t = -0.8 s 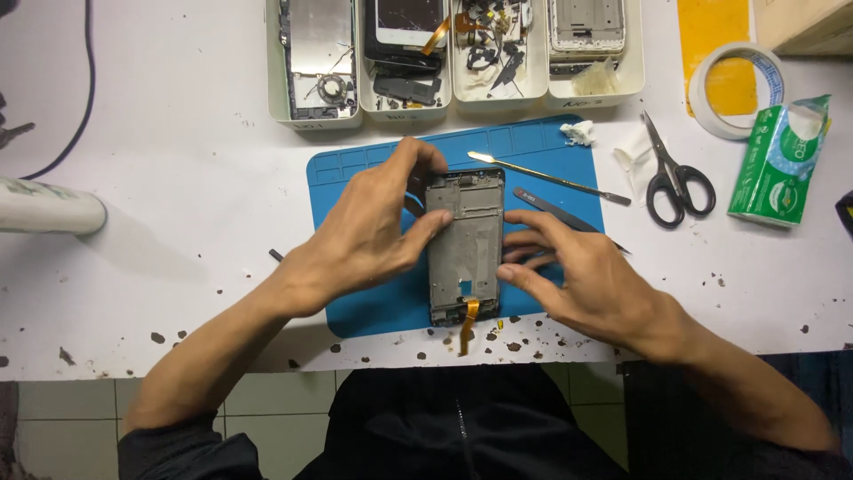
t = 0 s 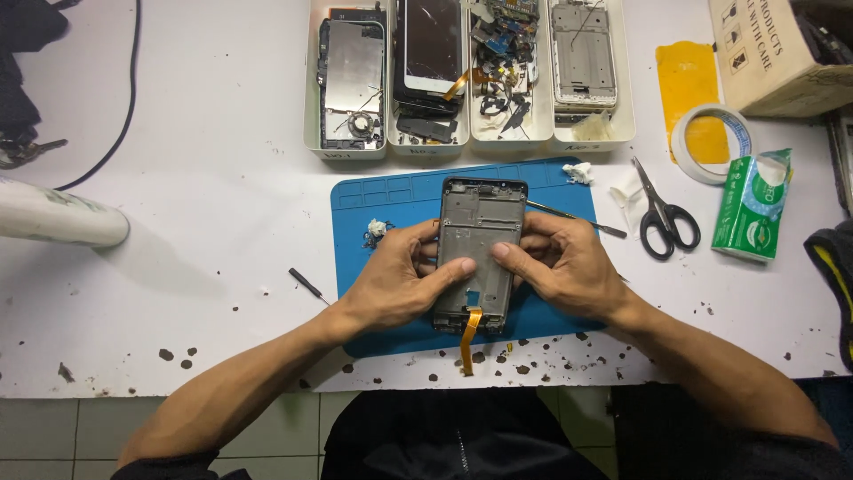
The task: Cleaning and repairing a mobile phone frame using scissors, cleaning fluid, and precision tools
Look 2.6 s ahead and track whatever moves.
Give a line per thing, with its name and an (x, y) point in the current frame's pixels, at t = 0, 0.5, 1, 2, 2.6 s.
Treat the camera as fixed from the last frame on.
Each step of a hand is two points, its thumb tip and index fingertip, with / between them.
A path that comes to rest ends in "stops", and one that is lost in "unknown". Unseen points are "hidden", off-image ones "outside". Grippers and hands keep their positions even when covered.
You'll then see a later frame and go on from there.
gray phone frame with orange flex cable: (477, 256) (480, 251) (464, 232) (468, 224) (458, 224)
thin metal pry tool: (557, 213) (557, 213) (560, 213) (562, 210) (488, 328)
left hand: (476, 255)/(487, 236) (475, 251)/(486, 233) (462, 252)/(462, 205) (448, 271)/(457, 179) (419, 203)/(464, 179)
right hand: (491, 244)/(483, 232) (517, 235)/(506, 227) (557, 221)/(550, 204) (551, 247)/(543, 236) (458, 320)/(456, 301)

